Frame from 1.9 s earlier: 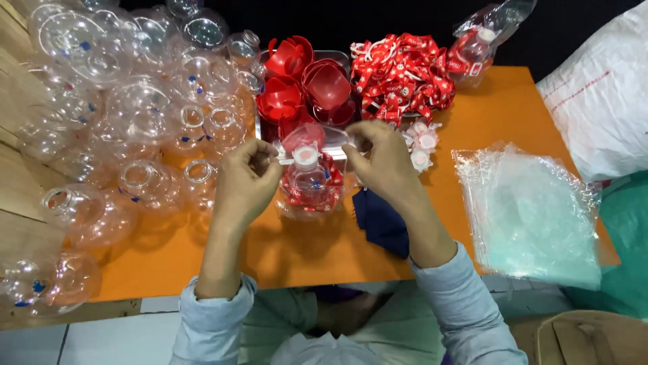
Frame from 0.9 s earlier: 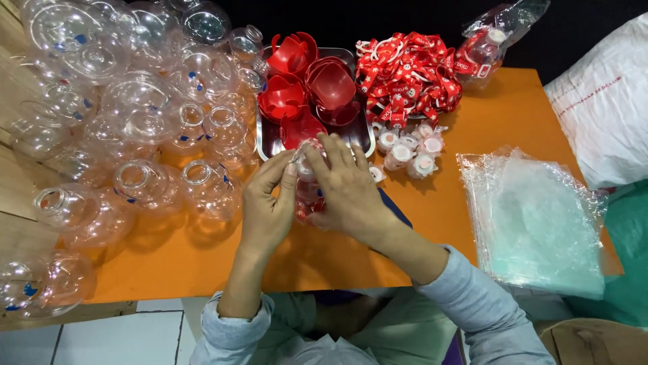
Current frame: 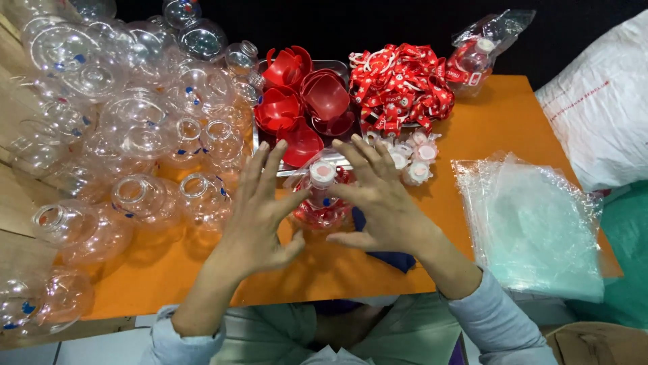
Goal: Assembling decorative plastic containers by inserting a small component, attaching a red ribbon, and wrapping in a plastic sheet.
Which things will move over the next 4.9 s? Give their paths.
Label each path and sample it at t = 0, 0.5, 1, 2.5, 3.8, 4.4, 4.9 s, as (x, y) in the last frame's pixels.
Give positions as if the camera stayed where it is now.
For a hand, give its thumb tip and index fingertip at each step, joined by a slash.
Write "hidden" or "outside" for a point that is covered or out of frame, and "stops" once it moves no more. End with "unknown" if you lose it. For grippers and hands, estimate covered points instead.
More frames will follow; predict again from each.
bagged clear bottle with white cap and red ribbon: (322, 197) (323, 186) (321, 186) (327, 199) (326, 205) (321, 202) (395, 166)
left hand: (302, 231)/(307, 195) (305, 198)/(302, 194) (306, 200)/(307, 192) (309, 187)/(314, 176) (300, 207)/(295, 206) (295, 194)/(297, 192) (343, 164)/(354, 147)
right hand: (319, 237)/(329, 194) (339, 192)/(355, 184) (339, 191)/(345, 181) (346, 194)/(351, 182) (350, 192)/(359, 196) (341, 192)/(347, 181) (392, 187)/(403, 147)

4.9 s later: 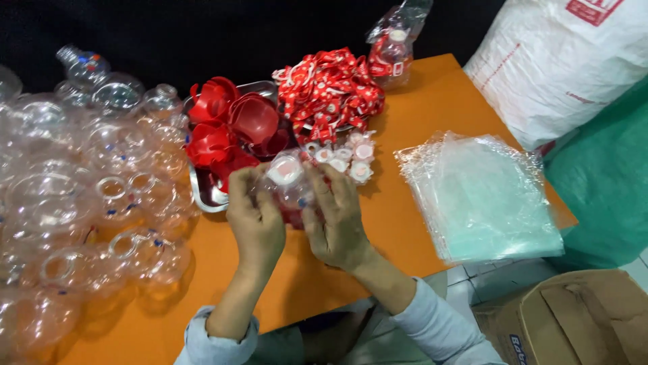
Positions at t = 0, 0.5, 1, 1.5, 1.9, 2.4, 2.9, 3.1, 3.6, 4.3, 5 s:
bagged clear bottle with white cap and red ribbon: (290, 190) (442, 57) (457, 38) (439, 31) (426, 40) stops
left hand: (259, 194)/(263, 176) (407, 66)/(418, 55) (415, 56)/(416, 16) (409, 57)/(412, 24) (395, 36)/(393, 8) (251, 201)/(244, 185) (262, 292)/(251, 283) (261, 290)/(250, 281) (264, 291)/(256, 282) (219, 300)/(219, 291) outside
right hand: (308, 205)/(305, 165) (402, 94)/(449, 49) (437, 62)/(467, 30) (418, 54)/(451, 24) (426, 60)/(470, 15) (428, 175)/(427, 160) (381, 237)/(378, 233) (372, 236)/(371, 233) (371, 244)/(371, 241) (295, 259)/(293, 255) (105, 342)/(98, 309)

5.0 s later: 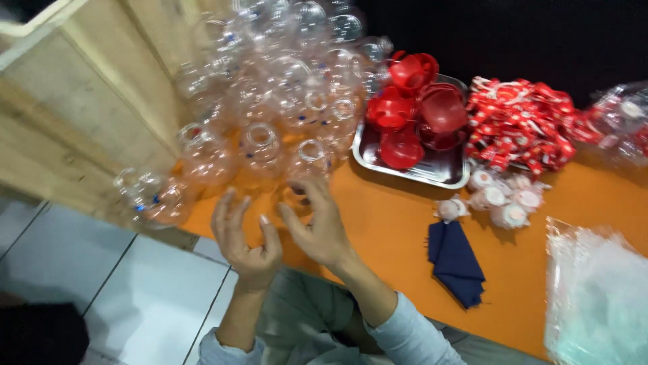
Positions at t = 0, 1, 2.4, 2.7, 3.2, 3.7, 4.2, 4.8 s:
clear snowman-shaped plastic bottle: (155, 199) (225, 212) (411, 216) (412, 216) (412, 216) (412, 217) (410, 222) (413, 225)
navy blue cloth: (456, 262) (456, 262) (456, 262) (456, 262) (456, 254) (462, 262) (430, 235) (424, 242)
left hand: (261, 214)/(247, 195) (229, 239)/(186, 215) (403, 248)/(390, 199) (405, 249)/(386, 195) (407, 252)/(387, 197) (416, 247)/(399, 186) (409, 260)/(415, 202) (415, 243)/(416, 201)
right hand: (281, 207)/(287, 181) (241, 239)/(248, 190) (417, 254)/(437, 225) (421, 260)/(438, 236) (438, 261)/(444, 244) (487, 267)/(477, 255) (412, 253)/(442, 221) (410, 263)/(438, 236)

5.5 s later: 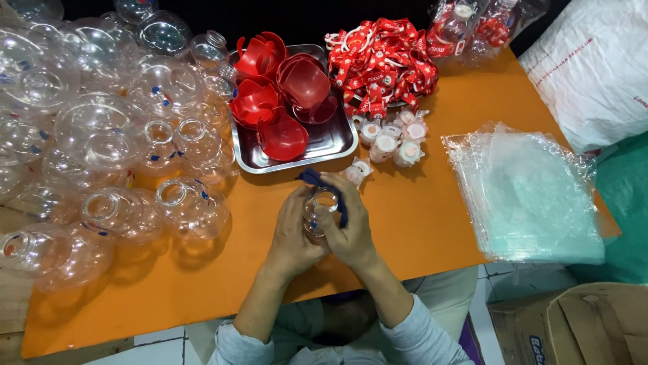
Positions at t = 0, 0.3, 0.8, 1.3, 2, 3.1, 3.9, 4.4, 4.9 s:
navy blue cloth: (330, 193) (328, 205) (303, 210) (313, 208) (343, 214) (325, 201) (321, 219) (341, 195) (353, 227)
left hand: (332, 234)/(320, 193) (320, 240)/(317, 188) (339, 236)/(315, 186) (343, 236)/(316, 191) (337, 239)/(317, 190) (333, 241)/(319, 191) (327, 247)/(315, 194) (341, 239)/(318, 190) (345, 242)/(318, 192)
right hand: (314, 212)/(322, 178) (312, 239)/(338, 200) (287, 222)/(298, 214) (323, 204)/(316, 182) (328, 217)/(332, 195) (313, 218)/(312, 183) (320, 241)/(307, 220) (338, 217)/(331, 181) (332, 248)/(348, 206)

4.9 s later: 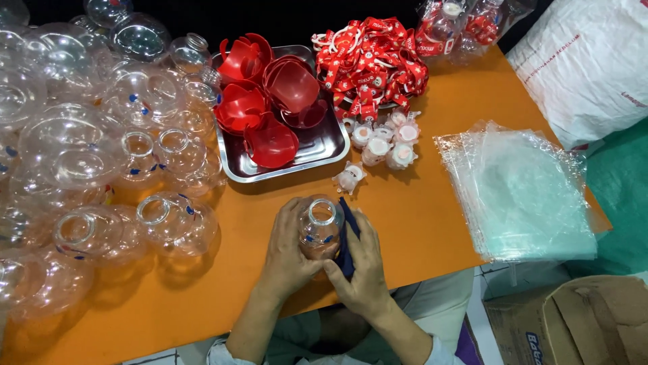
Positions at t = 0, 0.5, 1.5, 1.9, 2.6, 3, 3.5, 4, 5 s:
clear snowman-shaped plastic bottle: (320, 229) (321, 227) (334, 249) (329, 241) (328, 243) (319, 231) (311, 230) (319, 236) (320, 241)
navy blue cloth: (347, 238) (347, 242) (349, 248) (354, 248) (340, 236) (339, 231) (335, 250) (321, 213) (317, 214)
left hand: (340, 253)/(310, 201) (336, 245)/(310, 199) (344, 271)/(300, 212) (350, 264)/(303, 210) (342, 267)/(305, 205) (339, 250)/(289, 206) (326, 236)/(298, 208) (338, 257)/(304, 203) (333, 268)/(304, 201)
right hand: (327, 261)/(341, 215) (340, 255)/(341, 232) (315, 272)/(328, 219) (323, 260)/(336, 218) (309, 270)/(317, 210) (318, 244)/(330, 206) (327, 267)/(329, 237) (334, 231)/(312, 202) (360, 200)/(302, 180)

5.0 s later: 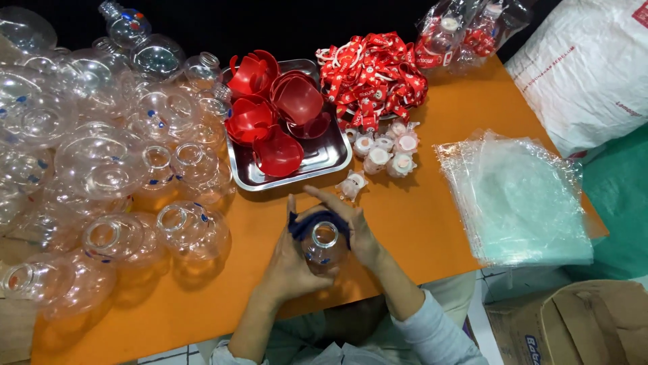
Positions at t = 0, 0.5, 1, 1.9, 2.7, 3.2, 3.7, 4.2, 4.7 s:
clear snowman-shaped plastic bottle: (323, 246) (324, 245) (326, 241) (321, 234) (324, 228) (355, 233) (418, 183) (413, 171) (397, 154)
navy blue cloth: (320, 222) (314, 218) (336, 220) (346, 243) (335, 257) (375, 245) (455, 198) (456, 181) (417, 193)
left hand: (335, 272)/(308, 208) (340, 269)/(293, 199) (337, 271)/(308, 218) (330, 241)/(303, 214) (334, 239)/(312, 203) (368, 282)/(354, 221) (440, 241)/(426, 178) (430, 188)/(425, 164) (385, 161)/(411, 151)
right hand: (360, 209)/(307, 190) (351, 231)/(317, 215) (323, 262)/(338, 215) (329, 261)/(361, 221) (332, 268)/(322, 251) (382, 251)/(365, 244) (452, 221)/(475, 181) (465, 215)/(478, 178) (405, 223)/(426, 190)

